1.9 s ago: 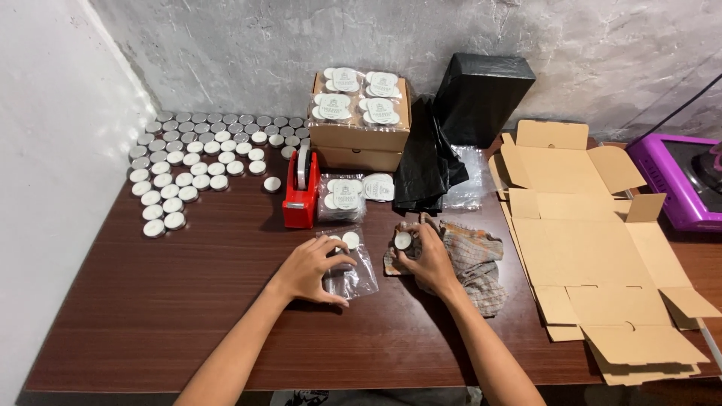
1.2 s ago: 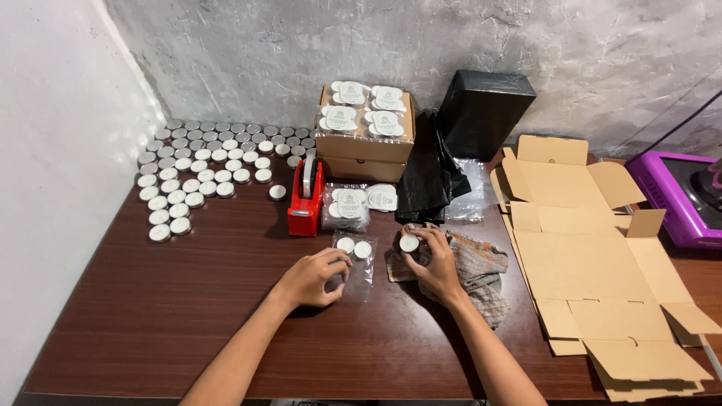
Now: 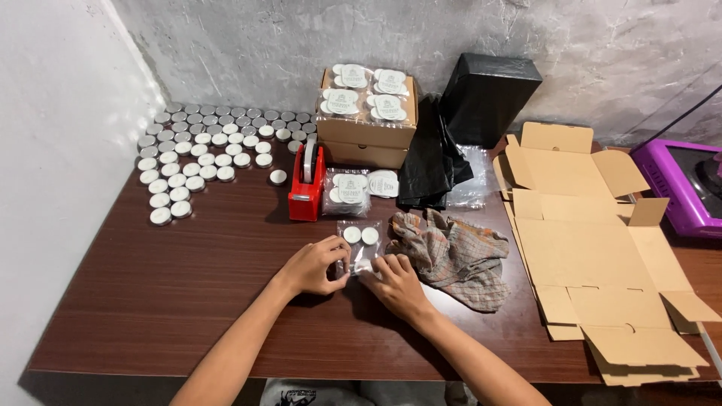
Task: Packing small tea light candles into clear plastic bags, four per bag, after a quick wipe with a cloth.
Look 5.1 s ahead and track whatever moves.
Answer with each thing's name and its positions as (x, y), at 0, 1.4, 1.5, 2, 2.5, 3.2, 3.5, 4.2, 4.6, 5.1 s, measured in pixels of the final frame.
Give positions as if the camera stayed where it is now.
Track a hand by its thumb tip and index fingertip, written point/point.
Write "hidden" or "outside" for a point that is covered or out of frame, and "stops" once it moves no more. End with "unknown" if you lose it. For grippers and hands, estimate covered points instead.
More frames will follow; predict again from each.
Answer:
clear plastic bag: (359, 248) (349, 234) stops
white tea light candle: (363, 266) (363, 249) (363, 249) (363, 249) hidden hidden hidden hidden hidden hidden
white tea light candle: (226, 173) (230, 180) (230, 180) (239, 193) (398, 249) (382, 241) stops
left hand: (347, 277)/(340, 270) (239, 194)/(231, 175) (240, 193)/(233, 175) (247, 201)/(235, 187) (400, 263)/(399, 243) (387, 255)/(385, 235) (391, 257)/(387, 237) (386, 253)/(382, 237) (386, 253)/(385, 237) (379, 254)/(380, 236)
right hand: (360, 276)/(364, 274) (395, 256)/(394, 229) (405, 249)/(408, 221) (406, 239)/(404, 234) (405, 238)/(410, 234) (390, 248)/(396, 235) (394, 246)/(400, 231) (393, 244)/(384, 236) (394, 247)/(384, 244) (385, 261)/(381, 258)

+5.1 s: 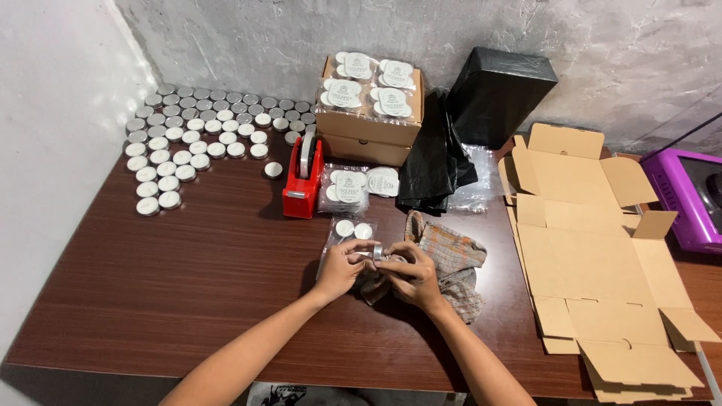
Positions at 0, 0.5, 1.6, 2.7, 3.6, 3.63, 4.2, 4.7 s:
right hand: (381, 267)/(378, 264) (384, 269)/(383, 267) (386, 258)/(385, 252) (389, 255)/(381, 251) (383, 261)/(385, 259) (383, 262)/(384, 260) (389, 254)/(386, 251) (386, 263)/(381, 262)

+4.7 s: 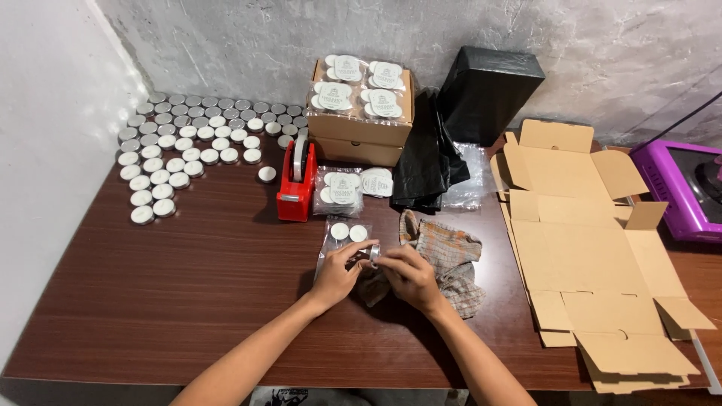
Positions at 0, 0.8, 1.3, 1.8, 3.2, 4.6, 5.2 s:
right hand: (381, 262)/(376, 262) (384, 254)/(382, 250) (384, 254)/(383, 253) (381, 258)/(380, 255) (393, 251)/(392, 248) (390, 249)/(388, 245) (382, 257)/(382, 253)

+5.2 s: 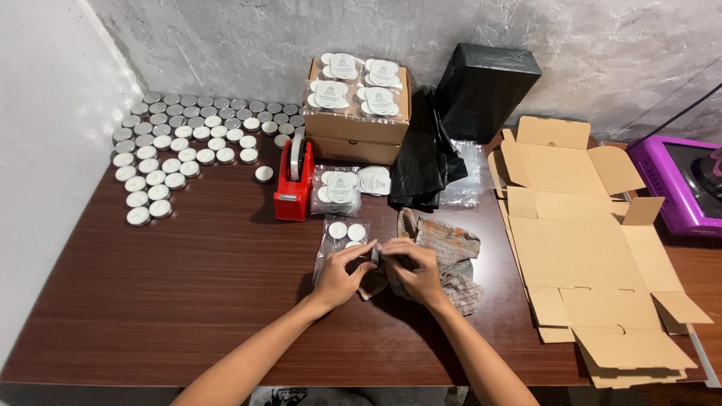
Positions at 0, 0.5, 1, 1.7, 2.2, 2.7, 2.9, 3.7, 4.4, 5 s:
clear plastic bag: (340, 242) (340, 242) (340, 242) (340, 242) (344, 259) (340, 262) stops
white tea light candle: (376, 255) (370, 251) (348, 254) (350, 270) (354, 270) (353, 271) (346, 277) (339, 276) (328, 249) (328, 249)
left hand: (375, 263)/(377, 244) (375, 261)/(372, 240) (370, 255)/(366, 235) (346, 283)/(348, 250) (321, 291)/(322, 272) (323, 286)/(318, 280) (327, 283)/(321, 278) (328, 280)/(328, 276) (327, 281)/(326, 278) (332, 288)/(331, 280)
right hand: (381, 256)/(380, 252) (375, 268)/(372, 265) (384, 260)/(385, 255) (356, 280)/(353, 276) (360, 277)/(360, 273) (360, 278)/(361, 273) (353, 287)/(354, 282) (341, 285)/(343, 286) (337, 290)/(350, 284) (375, 232)/(381, 227)

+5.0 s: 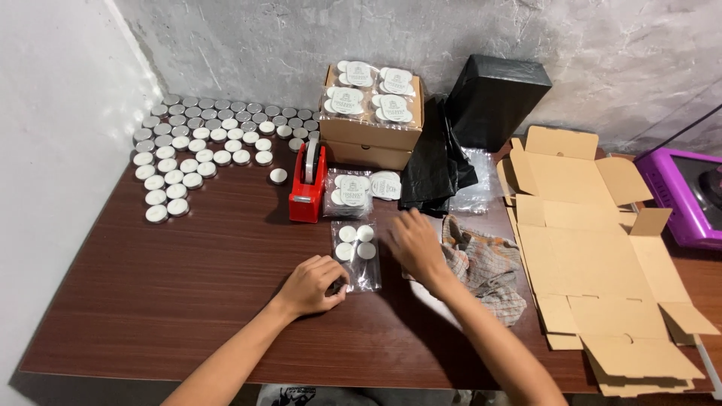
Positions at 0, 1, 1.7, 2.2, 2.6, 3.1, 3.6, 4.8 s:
clear plastic bag: (357, 255) (355, 257) (353, 254) (350, 246) (350, 246) (349, 246) (347, 244) (364, 280)
white tea light candle: (365, 250) (365, 250) (365, 250) hidden hidden hidden hidden (374, 276)
white tea light candle: (344, 251) (344, 251) (344, 251) (344, 251) (344, 251) (344, 251) (338, 247) (351, 276)
white printed paper label: (385, 185) (384, 184) (356, 273) (357, 244) (356, 243) (352, 238) (351, 234) (364, 277)
left hand: (345, 288)/(344, 280) (346, 281)/(345, 275) (346, 274)/(344, 270) (348, 277)/(348, 274) (349, 278)/(349, 275) (348, 278)/(348, 275) (344, 277)/(344, 274) (342, 246)/(340, 243)
right hand: (388, 235)/(393, 229) (397, 204)/(395, 202) (361, 290)/(368, 295) (366, 267)/(372, 269) (364, 266)/(371, 270) (362, 263)/(369, 269) (361, 260)/(369, 270) (391, 250)/(392, 244)

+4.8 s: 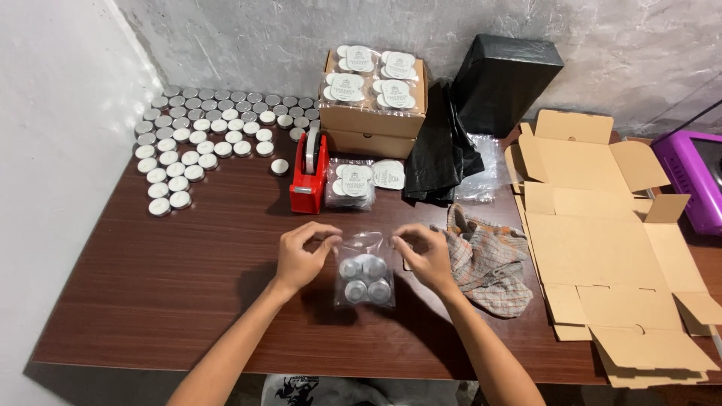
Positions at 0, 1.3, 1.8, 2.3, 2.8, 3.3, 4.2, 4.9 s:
left hand: (342, 238)/(340, 234) (345, 238)/(345, 232) (344, 237)/(344, 231) (350, 245)/(346, 225) (350, 250)/(347, 227) (347, 248)/(351, 230) (347, 244)/(349, 234) (335, 258)/(345, 257)
right hand: (393, 241)/(393, 236) (384, 244)/(391, 219) (384, 247)/(395, 220) (387, 252)/(398, 222) (387, 241)/(395, 221) (384, 245)/(392, 218) (382, 250)/(388, 226) (371, 289)/(371, 265)

